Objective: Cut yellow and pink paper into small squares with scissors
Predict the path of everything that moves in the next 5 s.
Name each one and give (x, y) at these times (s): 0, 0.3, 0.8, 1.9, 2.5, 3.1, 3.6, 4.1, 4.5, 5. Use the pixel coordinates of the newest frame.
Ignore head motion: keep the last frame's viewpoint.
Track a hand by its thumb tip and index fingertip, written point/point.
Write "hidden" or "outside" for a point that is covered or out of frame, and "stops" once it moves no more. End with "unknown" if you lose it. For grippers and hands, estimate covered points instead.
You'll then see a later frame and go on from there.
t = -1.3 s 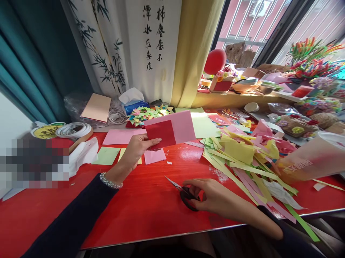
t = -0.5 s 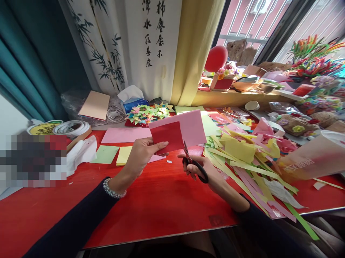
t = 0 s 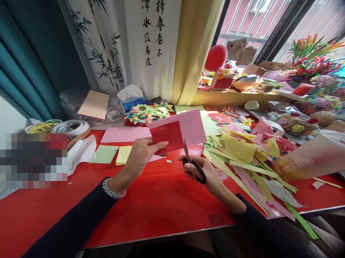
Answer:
black-handled scissors: (190, 162) (190, 162) (191, 162) (194, 159) (195, 158) (195, 158) (197, 159) (199, 160) (205, 177) (189, 158)
red paper square: (168, 137) (168, 137) (170, 141) (175, 145) (176, 148) (176, 149) (180, 154) (182, 159) (170, 155) (167, 174)
short pink paper piece: (184, 129) (184, 128) (186, 133) (188, 135) (188, 135) (185, 133) (179, 139) (181, 143) (172, 141) (175, 156)
left hand: (169, 142)/(170, 143) (169, 142)/(169, 144) (171, 147)/(170, 151) (175, 152)/(175, 155) (176, 154)/(177, 155) (177, 156)/(177, 158) (181, 160)/(180, 163) (183, 164)/(180, 167) (168, 159)/(163, 162) (163, 176)/(163, 177)
right hand: (183, 163)/(182, 163) (182, 164)/(182, 168) (183, 161)/(184, 169) (183, 156)/(192, 167) (185, 155)/(193, 167) (185, 154)/(192, 166) (187, 155)/(195, 162) (188, 154)/(195, 160) (202, 169)/(196, 185) (178, 172)/(184, 160)

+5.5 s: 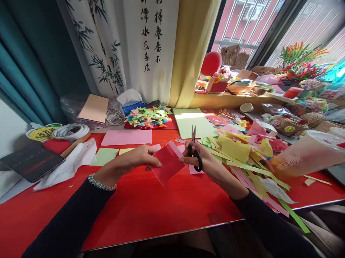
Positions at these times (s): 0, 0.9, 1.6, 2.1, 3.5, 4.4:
black-handled scissors: (195, 151) (200, 157) (193, 164) stops
red paper square: (168, 164) (163, 137) (166, 140) (167, 142) (171, 149) (173, 153)
short pink paper piece: (176, 149) (178, 132) (181, 133) (182, 135) (184, 139) (186, 142)
left hand: (163, 166)/(159, 167) (168, 145)/(167, 149) (171, 149)/(172, 148) (172, 150)/(172, 154) (176, 158)/(174, 163) (178, 160)/(175, 166)
right hand: (181, 159)/(188, 150) (189, 158)/(188, 156) (182, 166)/(182, 169) (181, 165)/(187, 173) (182, 162)/(186, 141) (183, 160)/(185, 141)

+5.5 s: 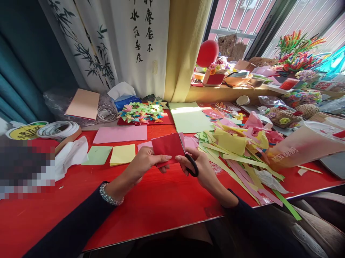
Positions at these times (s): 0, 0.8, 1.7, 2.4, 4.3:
black-handled scissors: (188, 158) (204, 157) (219, 161) (210, 183) (210, 183)
red paper square: (168, 149) (160, 178) stops
pink paper scraps: (191, 143) (191, 143) (190, 145) (191, 154) hidden
left hand: (173, 157)/(170, 163) (156, 185)/(158, 180) (188, 150)/(184, 143) (189, 156)/(181, 149) (166, 165)/(165, 159)
right hand: (176, 158)/(187, 163) (206, 155)/(203, 154) (220, 173)/(207, 149) (211, 162)/(209, 164) unknown

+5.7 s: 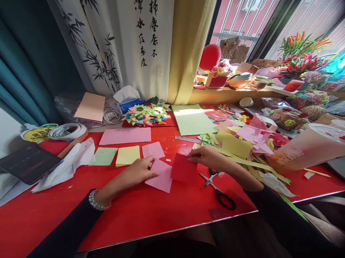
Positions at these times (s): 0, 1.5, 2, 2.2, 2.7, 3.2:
red paper square: (184, 168) (196, 193) stops
short pink paper piece: (160, 176) (156, 156) (158, 150) (158, 144) (158, 146) (154, 151)
stack of small pink squares: (153, 150) (156, 150) (158, 148) (158, 144) (158, 146) (154, 152)
left hand: (160, 173)/(158, 165) (156, 153)/(153, 148) (154, 145)/(156, 137) (152, 143)/(156, 137) (151, 144)/(158, 137) (148, 145)/(150, 141)
right hand: (189, 159)/(188, 163) (161, 149)/(163, 149) (166, 145)/(165, 144) (167, 143)/(168, 147) (167, 148)/(166, 152) (161, 154)/(164, 156)

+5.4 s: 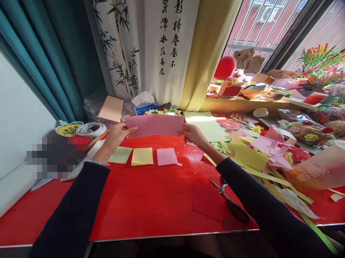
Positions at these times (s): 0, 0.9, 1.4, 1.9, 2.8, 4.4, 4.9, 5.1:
red paper square: (208, 200) (208, 200) (208, 200) (204, 192) (173, 167) hidden (169, 165) (168, 161)
long pink paper sheet: (155, 126) (155, 134) (232, 149) (220, 156) (201, 167) (197, 171) (191, 158) (189, 153)
left hand: (138, 129)/(136, 129) (139, 137)/(134, 140) (185, 163)/(184, 161) (202, 181)/(200, 178) (171, 168)/(169, 169) unknown
right hand: (178, 132)/(177, 132) (177, 135)/(178, 139) (258, 153)/(259, 161) unknown

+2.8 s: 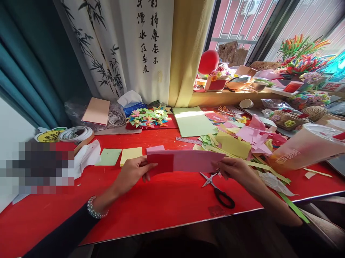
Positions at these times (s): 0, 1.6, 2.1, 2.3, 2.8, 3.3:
black-handled scissors: (215, 187) (215, 187) (215, 181) (210, 189) (197, 200) (190, 201)
red paper square: (161, 163) hidden (156, 162) (155, 159) (154, 156) (152, 159)
long pink paper sheet: (187, 161) (185, 165) (176, 153) (175, 149) (185, 142) (203, 146)
right hand: (213, 163)/(221, 174) (209, 158)/(206, 160) (217, 190)/(214, 180) (217, 191)/(213, 182) (197, 212)/(186, 191) (184, 220)/(175, 200)

